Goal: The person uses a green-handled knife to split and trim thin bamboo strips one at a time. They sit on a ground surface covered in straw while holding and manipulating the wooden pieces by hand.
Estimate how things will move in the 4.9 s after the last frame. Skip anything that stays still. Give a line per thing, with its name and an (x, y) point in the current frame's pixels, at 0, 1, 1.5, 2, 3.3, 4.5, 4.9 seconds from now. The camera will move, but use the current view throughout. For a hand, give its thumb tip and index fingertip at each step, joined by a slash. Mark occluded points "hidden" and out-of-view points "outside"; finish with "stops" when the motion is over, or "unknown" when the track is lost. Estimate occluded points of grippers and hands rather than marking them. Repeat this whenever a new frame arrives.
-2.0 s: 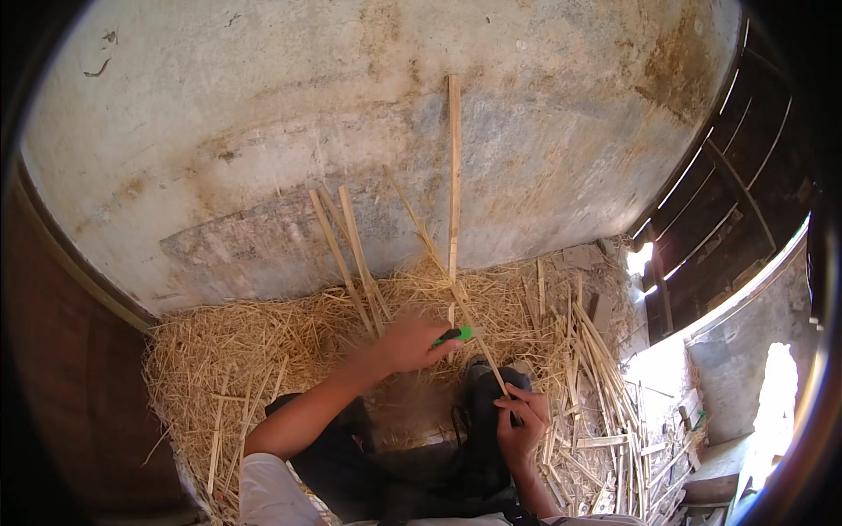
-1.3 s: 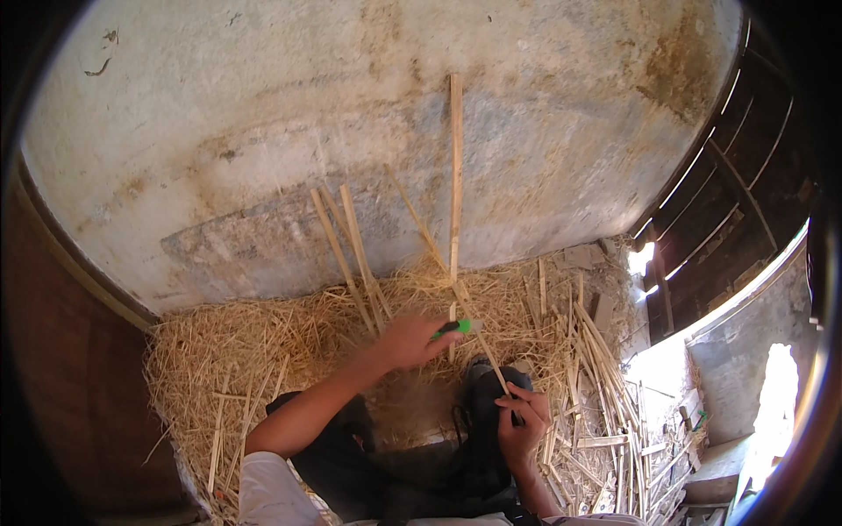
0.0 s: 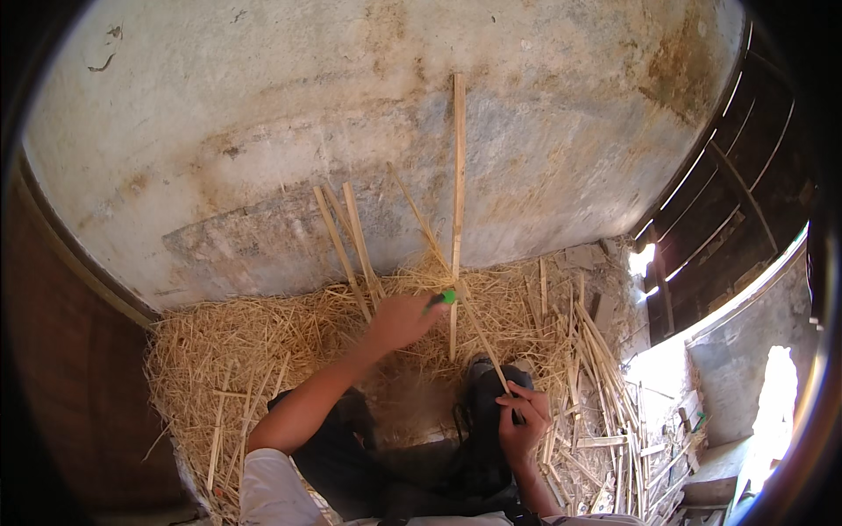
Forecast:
green and black utility knife: (442, 299) (460, 335) (457, 333) (444, 307) (454, 324) (451, 318) (442, 289)
left hand: (447, 311)/(431, 305) (462, 342)/(447, 335) (463, 341)/(448, 334) (449, 318)/(432, 315) (458, 332)/(448, 320) (454, 331)/(440, 317) (448, 300)/(431, 297)

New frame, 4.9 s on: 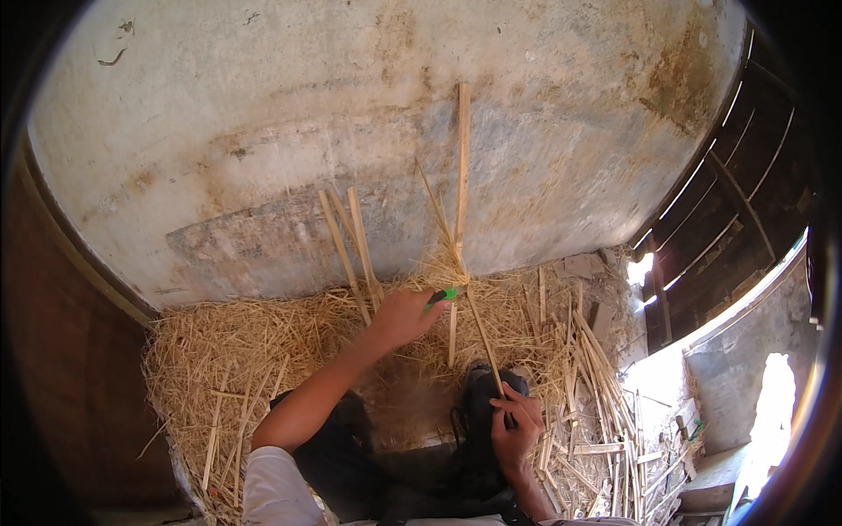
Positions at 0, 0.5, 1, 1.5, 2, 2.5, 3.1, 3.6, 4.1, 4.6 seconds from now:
green and black utility knife: (443, 295) (451, 320) (448, 319) (452, 325) (445, 310) (440, 304) (444, 309) (441, 304) stops
left hand: (450, 305)/(432, 303) (456, 333)/(440, 321) (455, 331)/(439, 321) (457, 334)/(444, 325) (451, 321)/(438, 318) (446, 317)/(433, 313) stops

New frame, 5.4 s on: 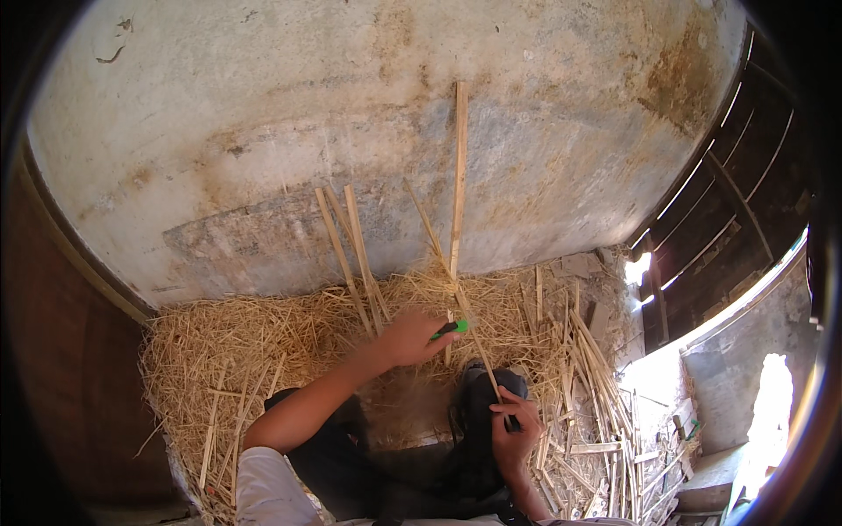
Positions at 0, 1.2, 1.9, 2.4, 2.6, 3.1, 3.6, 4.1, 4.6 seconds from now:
green and black utility knife: (453, 326) (469, 347) (459, 342) (452, 325) (455, 333) (460, 338) (455, 326) (443, 306) (440, 299)
left hand: (456, 335)/(443, 328) (470, 353)/(456, 343) (462, 349)/(449, 340) (458, 336)/(443, 330) (458, 340)/(444, 334) (461, 343)/(447, 335) (457, 335)/(446, 324) (448, 317)/(436, 311) (444, 310)/(430, 305)

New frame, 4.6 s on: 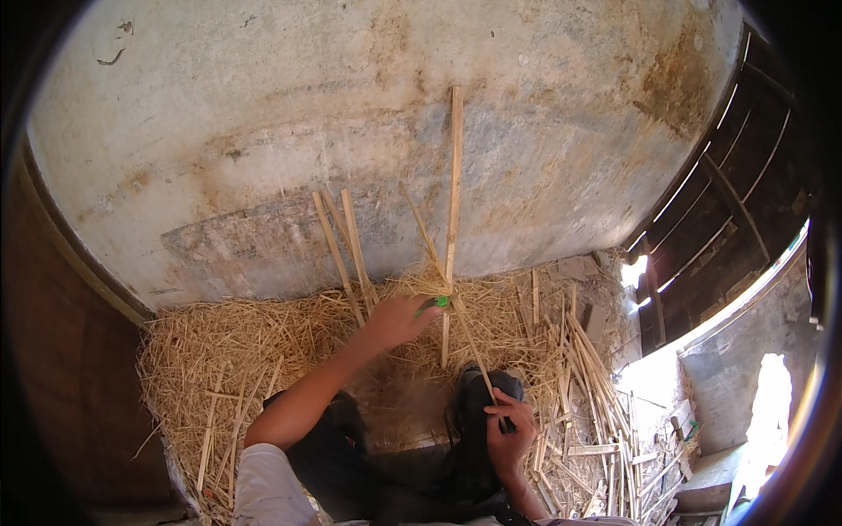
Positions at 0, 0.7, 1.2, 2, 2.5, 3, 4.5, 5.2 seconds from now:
green and black utility knife: (435, 302) (442, 315) (439, 307) (452, 339) (451, 333) (442, 321) (443, 320) (432, 303)
left hand: (440, 313)/(426, 309) (447, 324)/(435, 315) (445, 320)/(432, 311) (454, 345)/(445, 335) (452, 340)/(443, 331) (446, 331)/(437, 324) (448, 332)/(437, 329) (438, 316)/(426, 314)

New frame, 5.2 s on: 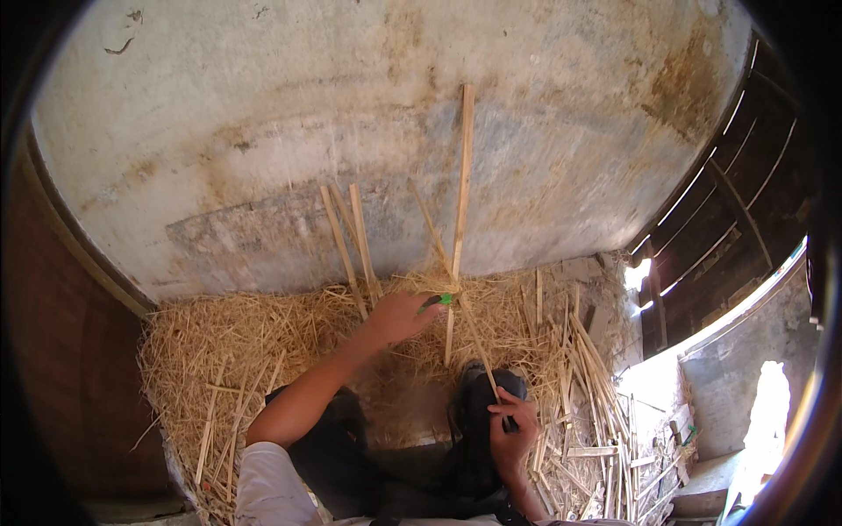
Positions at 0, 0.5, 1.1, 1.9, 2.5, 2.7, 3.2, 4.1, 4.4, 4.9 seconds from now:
green and black utility knife: (438, 300) (439, 299) (439, 299) (458, 335) (456, 332) (445, 311) (454, 324) (452, 323) (439, 300) (445, 310)
left hand: (444, 312)/(431, 311) (444, 314)/(433, 310) (444, 310)/(432, 303) (459, 342)/(448, 336) (458, 337)/(446, 332) (451, 322)/(435, 321) (455, 333)/(446, 328) (454, 331)/(442, 325) (447, 315)/(434, 312) (450, 321)/(436, 318)

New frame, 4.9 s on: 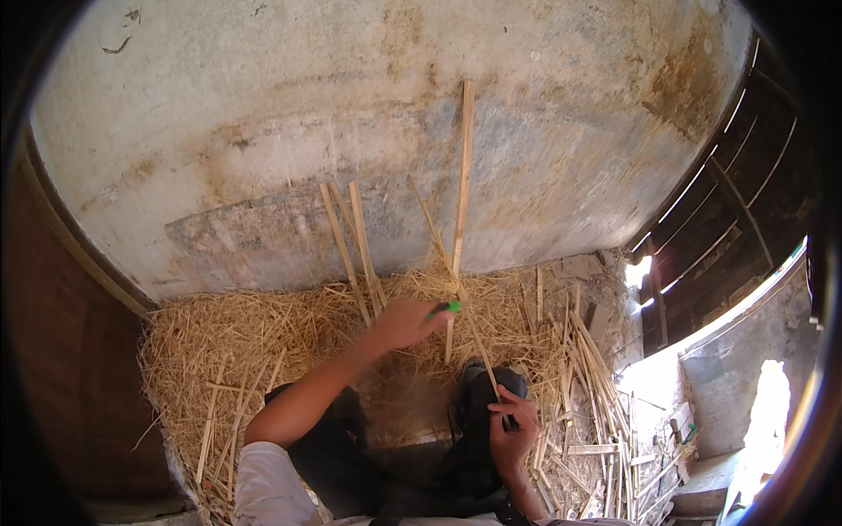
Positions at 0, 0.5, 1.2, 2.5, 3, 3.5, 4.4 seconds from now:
green and black utility knife: (446, 308) (449, 312) (438, 297) (459, 335) (459, 331) (454, 321) (449, 310)
left hand: (451, 319)/(437, 316) (453, 322)/(438, 320) (444, 308)/(432, 303) (461, 343)/(450, 333) (460, 339)/(451, 331) (456, 328)/(445, 322) (453, 318)/(442, 310)

